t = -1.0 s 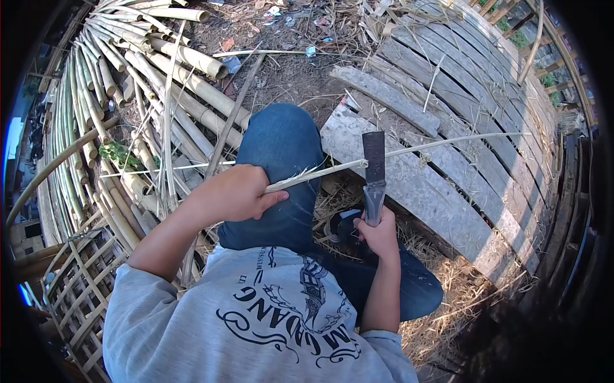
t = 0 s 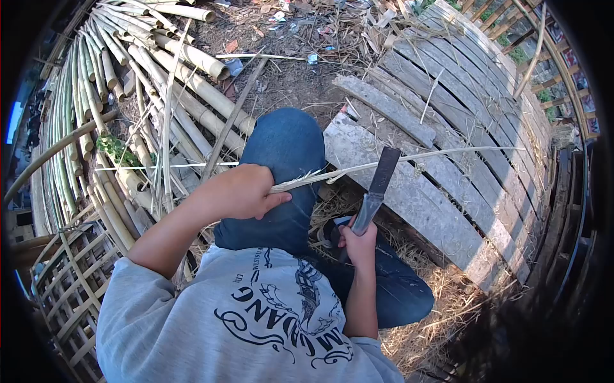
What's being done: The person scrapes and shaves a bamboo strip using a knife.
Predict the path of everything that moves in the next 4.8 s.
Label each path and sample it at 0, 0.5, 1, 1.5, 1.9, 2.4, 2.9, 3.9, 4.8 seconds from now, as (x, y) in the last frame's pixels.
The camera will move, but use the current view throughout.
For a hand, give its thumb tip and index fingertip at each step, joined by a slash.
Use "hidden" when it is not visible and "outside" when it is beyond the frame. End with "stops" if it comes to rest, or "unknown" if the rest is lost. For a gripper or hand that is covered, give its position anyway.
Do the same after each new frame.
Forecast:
long thin bamboo strip: (315, 178) (309, 180) (315, 179) (310, 180) (309, 183) stops
square-tipped metal knife: (374, 195) (371, 190) (370, 193) (347, 194) (346, 201) (344, 204) (342, 207) (337, 209) (331, 210)
right hand: (340, 228)/(349, 225) (341, 224)/(347, 221) (341, 228)/(348, 227) (332, 235)/(340, 231) (324, 242)/(332, 238) (328, 242)/(334, 239) (316, 249)/(323, 245) (308, 257)/(317, 251) (308, 258)/(317, 252)

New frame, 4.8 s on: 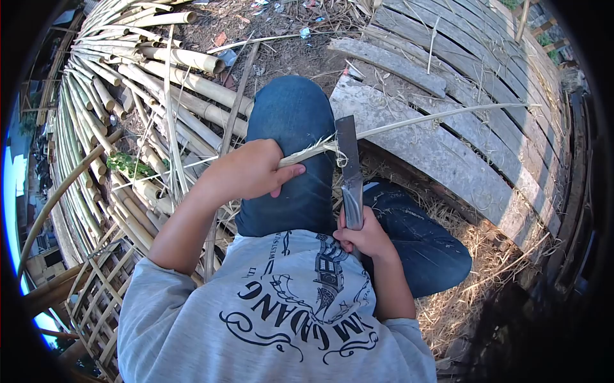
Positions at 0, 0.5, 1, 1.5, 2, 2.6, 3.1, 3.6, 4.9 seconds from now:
square-tipped metal knife: (351, 176) (353, 178) (347, 176) (373, 172) (368, 172) (366, 173) (362, 174) (365, 172) (357, 173)
left hand: (304, 171)/(269, 192) (302, 171)/(268, 191) (304, 172)/(271, 191) (269, 182)/(255, 196) (297, 176)/(273, 181) (299, 174)/(274, 180) (297, 172)/(276, 180) (300, 171)/(278, 182) (303, 170)/(279, 182)
right hand: (335, 231)/(344, 223) (335, 235)/(343, 224) (329, 233)/(338, 226) (346, 213)/(356, 209) (350, 220)/(359, 214) (354, 219)/(363, 211) (346, 225)/(355, 220) (350, 225)/(358, 217) (342, 222)/(350, 218)

